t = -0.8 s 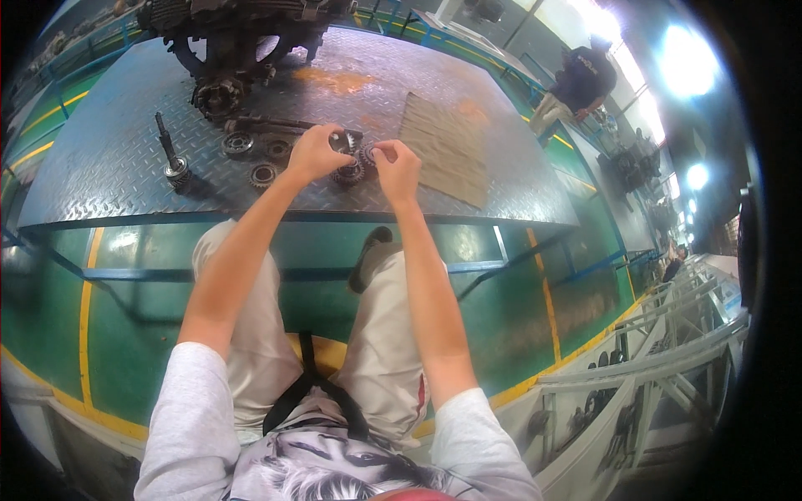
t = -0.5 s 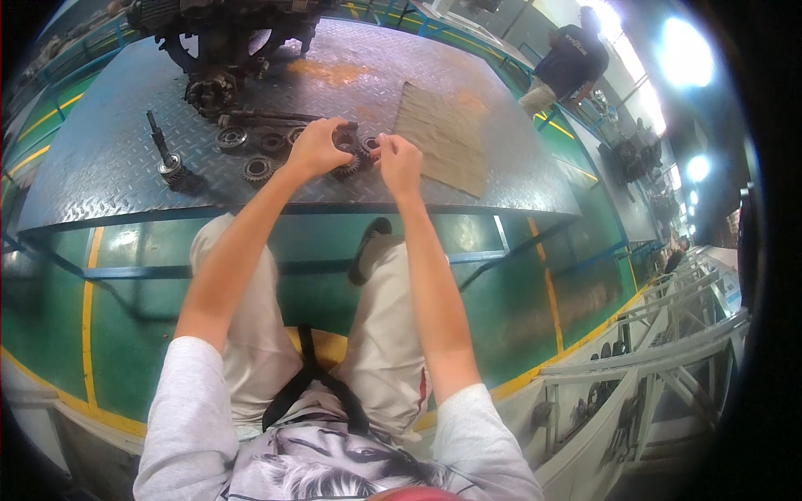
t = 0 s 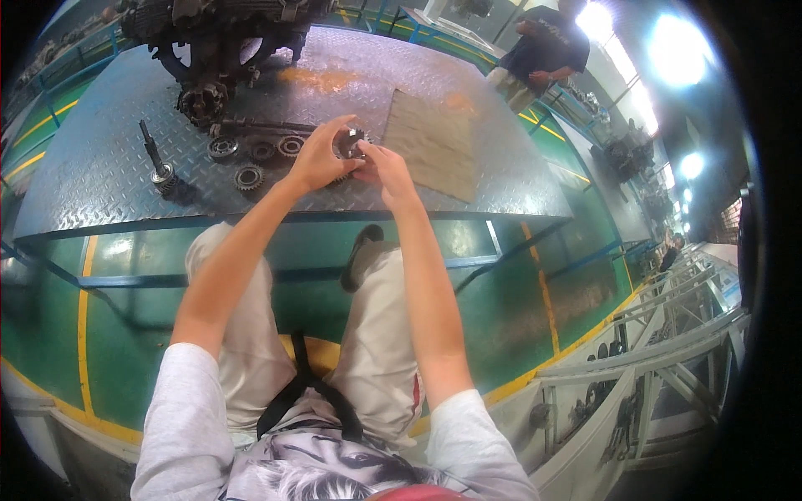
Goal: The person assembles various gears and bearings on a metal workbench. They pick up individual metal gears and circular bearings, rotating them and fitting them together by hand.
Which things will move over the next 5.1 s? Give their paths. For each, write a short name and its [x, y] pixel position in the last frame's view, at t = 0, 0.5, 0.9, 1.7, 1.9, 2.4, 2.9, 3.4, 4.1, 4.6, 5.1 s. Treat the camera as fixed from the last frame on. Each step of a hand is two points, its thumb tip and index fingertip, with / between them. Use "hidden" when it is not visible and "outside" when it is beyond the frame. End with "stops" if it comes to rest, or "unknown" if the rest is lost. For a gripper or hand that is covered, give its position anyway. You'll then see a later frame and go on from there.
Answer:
small metal gear: [350, 144] [361, 144] [372, 167] [361, 182] [363, 182] hidden hidden hidden [381, 191] stops
left hand: [357, 162]/[355, 118] [369, 162]/[362, 113] [332, 181]/[340, 133] [325, 159]/[326, 133] [305, 170]/[307, 148] [311, 180]/[314, 165] [296, 127]/[292, 138] [258, 188]/[275, 179] [209, 336]/[202, 327] [211, 340]/[203, 330] [212, 345]/[204, 334]
right hand: [364, 142]/[358, 147] [379, 137]/[368, 141] [351, 180]/[379, 148] [348, 197]/[367, 165] [349, 197]/[368, 164] [366, 172]/[376, 171] [347, 140]/[347, 145] [366, 122]/[387, 116] [346, 120]/[330, 127] [348, 118]/[333, 133] [353, 120]/[339, 136]

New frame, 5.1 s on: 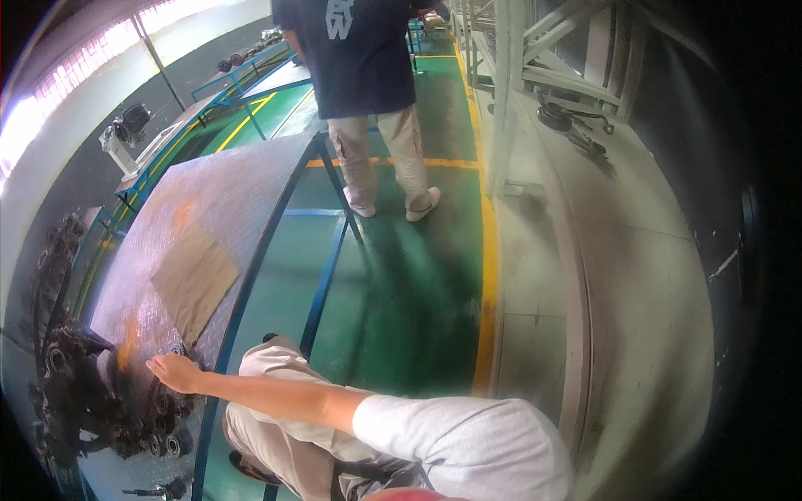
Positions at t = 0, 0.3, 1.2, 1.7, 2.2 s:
right hand: [148, 361]/[161, 369] [151, 361]/[164, 369] [163, 390]/[174, 388] [170, 393]/[177, 390] [170, 407]/[172, 404]

